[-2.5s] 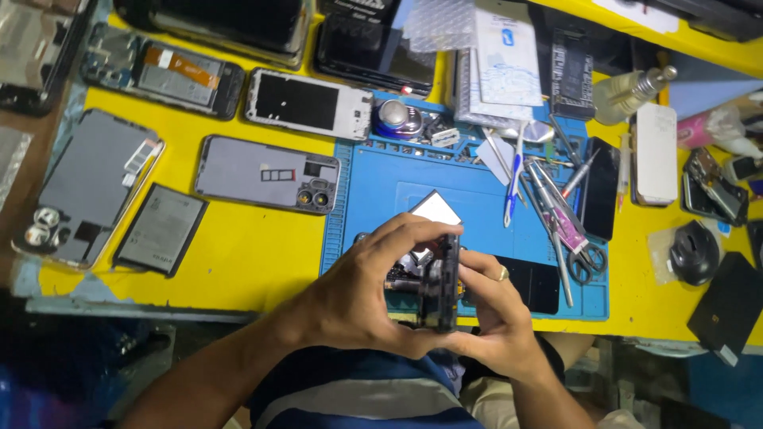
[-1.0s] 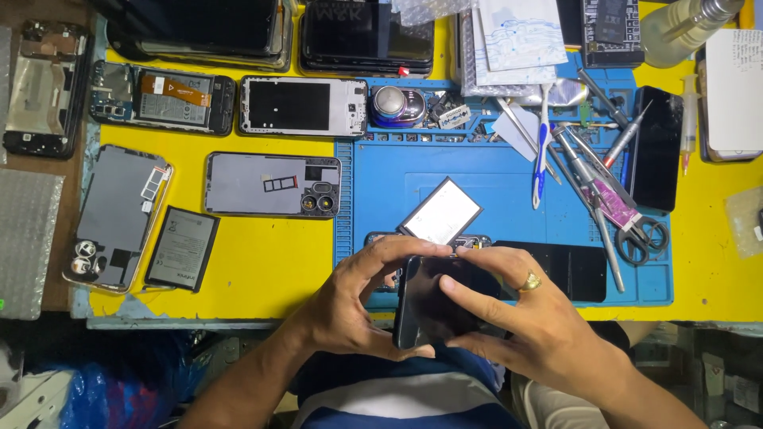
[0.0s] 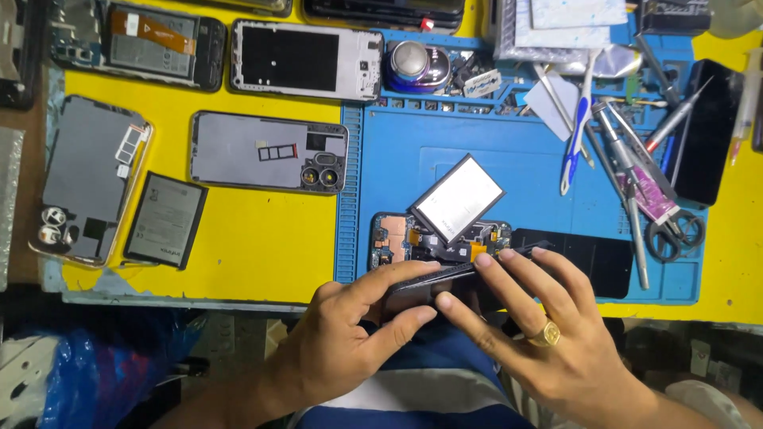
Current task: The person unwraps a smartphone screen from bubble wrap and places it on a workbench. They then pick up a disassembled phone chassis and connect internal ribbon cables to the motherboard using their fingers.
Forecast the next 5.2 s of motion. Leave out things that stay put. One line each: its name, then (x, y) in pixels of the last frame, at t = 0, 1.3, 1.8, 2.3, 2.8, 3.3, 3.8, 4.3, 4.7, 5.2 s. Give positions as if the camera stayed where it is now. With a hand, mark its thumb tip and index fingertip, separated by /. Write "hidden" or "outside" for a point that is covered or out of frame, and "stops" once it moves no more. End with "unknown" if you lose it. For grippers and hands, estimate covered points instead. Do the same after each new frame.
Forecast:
open phone chassis with black screen: (453, 278) (417, 277) (411, 255) (480, 234) (444, 243) (415, 252) (405, 241) (412, 244) stops
left hand: (424, 318)/(433, 268) (356, 293)/(353, 258) (364, 287)/(351, 260) (467, 328)/(513, 328) (396, 300)/(460, 265) (409, 335)/(454, 260) (421, 325)/(454, 261) (435, 328)/(455, 263) (440, 321)/(456, 260) (447, 334)/(463, 265)
right hand: (481, 320)/(444, 299) (527, 267)/(503, 232) (526, 260)/(542, 225) (495, 256)/(484, 201) (466, 265)/(446, 222) (453, 274)/(481, 191) (461, 302)/(463, 285) (463, 306)/(462, 294) (468, 304)/(466, 294) (472, 307)/(471, 297)

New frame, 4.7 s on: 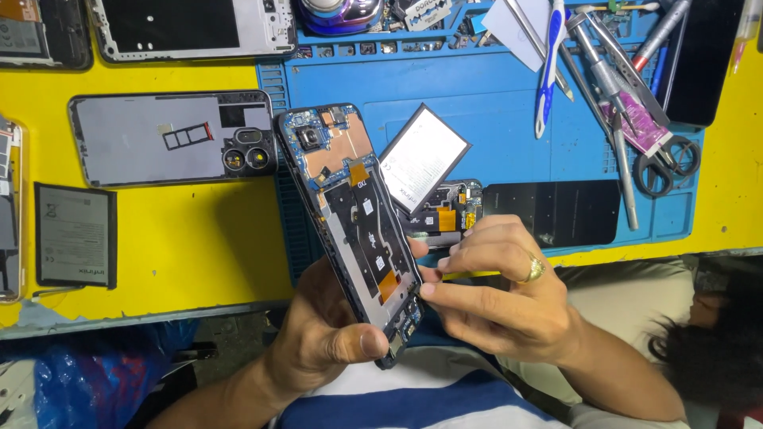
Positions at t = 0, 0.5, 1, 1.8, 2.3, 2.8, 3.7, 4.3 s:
open phone chassis with black screen: (353, 232) (356, 236) (357, 239) (340, 241) (332, 246) (323, 250) (341, 157) (341, 159)
left hand: (382, 335)/(408, 244) (391, 349)/(415, 250) (389, 350)/(418, 251) (382, 346)/(403, 247) (384, 362)/(398, 251) (386, 376)/(388, 253) (426, 318)/(440, 175) (437, 307)/(434, 176)
right hand: (429, 291)/(423, 283) (431, 298)/(429, 285) (434, 298)/(428, 291) (425, 326)/(428, 292) (426, 314)/(422, 296) (420, 309)/(421, 302) (465, 249)/(477, 228) (454, 250)/(454, 227)

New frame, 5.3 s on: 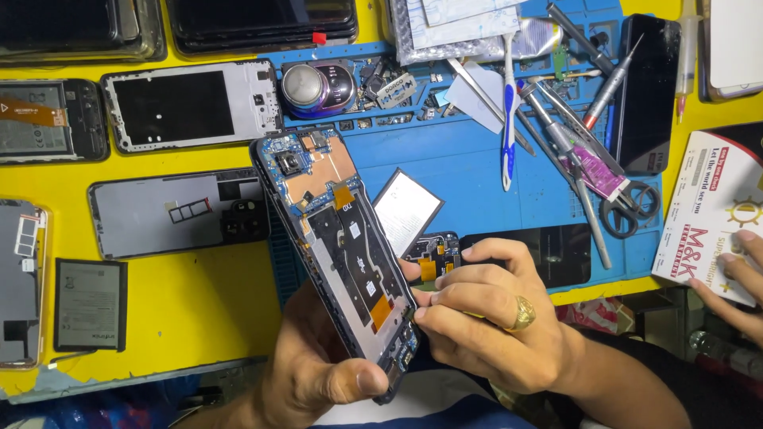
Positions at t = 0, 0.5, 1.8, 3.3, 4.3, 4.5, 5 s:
open phone chassis with black screen: (340, 256) (335, 261) (303, 249) (233, 276) (274, 277) (277, 277) (333, 299)
left hand: (381, 378)/(403, 270) (382, 383)/(401, 272) (353, 359)/(365, 256) (269, 392)/(291, 266) (332, 403)/(347, 285) (330, 404)/(358, 300) (306, 406)/(378, 305)
right hand: (429, 322)/(424, 307) (426, 320)/(420, 305) (413, 321)/(408, 295) (350, 331)/(348, 306) (386, 325)/(383, 311) (384, 330)/(380, 316) (388, 293)/(368, 262)

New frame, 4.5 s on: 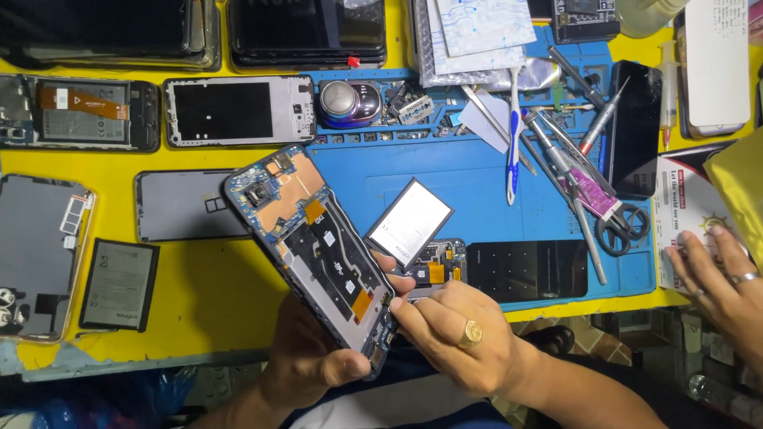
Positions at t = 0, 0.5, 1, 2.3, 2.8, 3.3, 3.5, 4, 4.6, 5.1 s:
open phone chassis with black screen: (312, 256) (356, 285) (375, 335) (255, 354) (268, 374) (329, 339) (330, 342) (330, 339) stops
left hand: (361, 362)/(383, 281) (329, 379)/(395, 296) (302, 362)/(299, 302) (213, 369)/(210, 362) (227, 386)/(233, 377) (291, 344)/(296, 337) (305, 337)/(301, 336) (300, 330)/(304, 327) (307, 320)/(307, 322) (310, 318)/(309, 323)
right hand: (401, 316)/(400, 301) (407, 281)/(389, 255) (385, 303)/(370, 301) (252, 355)/(222, 349) (249, 360)/(254, 360) (361, 350)/(359, 300) (351, 358)/(355, 306) (337, 353)/(328, 322) (333, 345)/(320, 322) (336, 338)/(324, 320)

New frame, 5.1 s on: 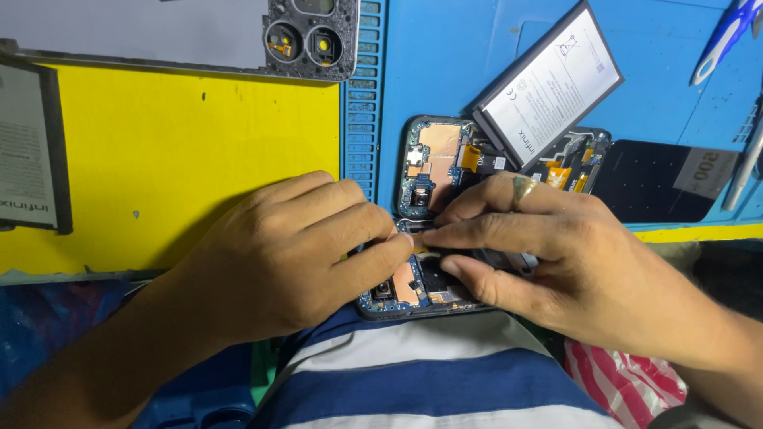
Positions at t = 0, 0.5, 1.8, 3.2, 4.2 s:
open phone chassis with black screen: (446, 272) (448, 270) (453, 269) (464, 285) (507, 411)
left hand: (403, 236)/(399, 243) (400, 242)/(400, 244) (402, 244)/(391, 249) (414, 257)/(411, 249) (481, 397)/(493, 409)
right hand: (455, 276)/(422, 241) (452, 266)/(418, 238) (458, 340)/(428, 232) (453, 348)/(430, 240) (498, 377)/(478, 363)

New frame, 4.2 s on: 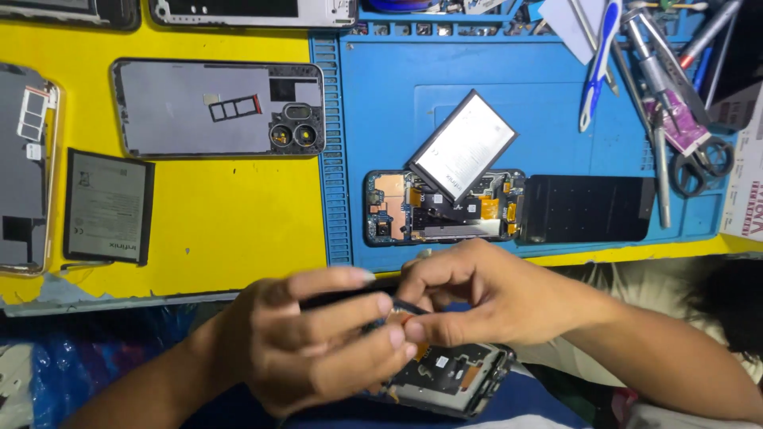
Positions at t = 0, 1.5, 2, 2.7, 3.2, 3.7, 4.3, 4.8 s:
open phone chassis with black screen: (420, 357) (460, 245) (463, 246) (460, 251) (461, 255) (459, 261) (422, 245) (433, 268)
left hand: (400, 347)/(403, 349) (437, 302)/(450, 274) (445, 301)/(445, 293) (453, 275)/(454, 255) (462, 265)/(460, 262) (466, 272)/(469, 256) (410, 272)/(413, 271) (407, 308)/(395, 295)
right hand: (412, 333)/(406, 331) (511, 195)/(510, 197) (516, 197)/(513, 198) (513, 213)/(512, 211) (516, 221)/(513, 219) (512, 222)/(510, 219) (470, 246)/(443, 219) (463, 273)/(437, 244)

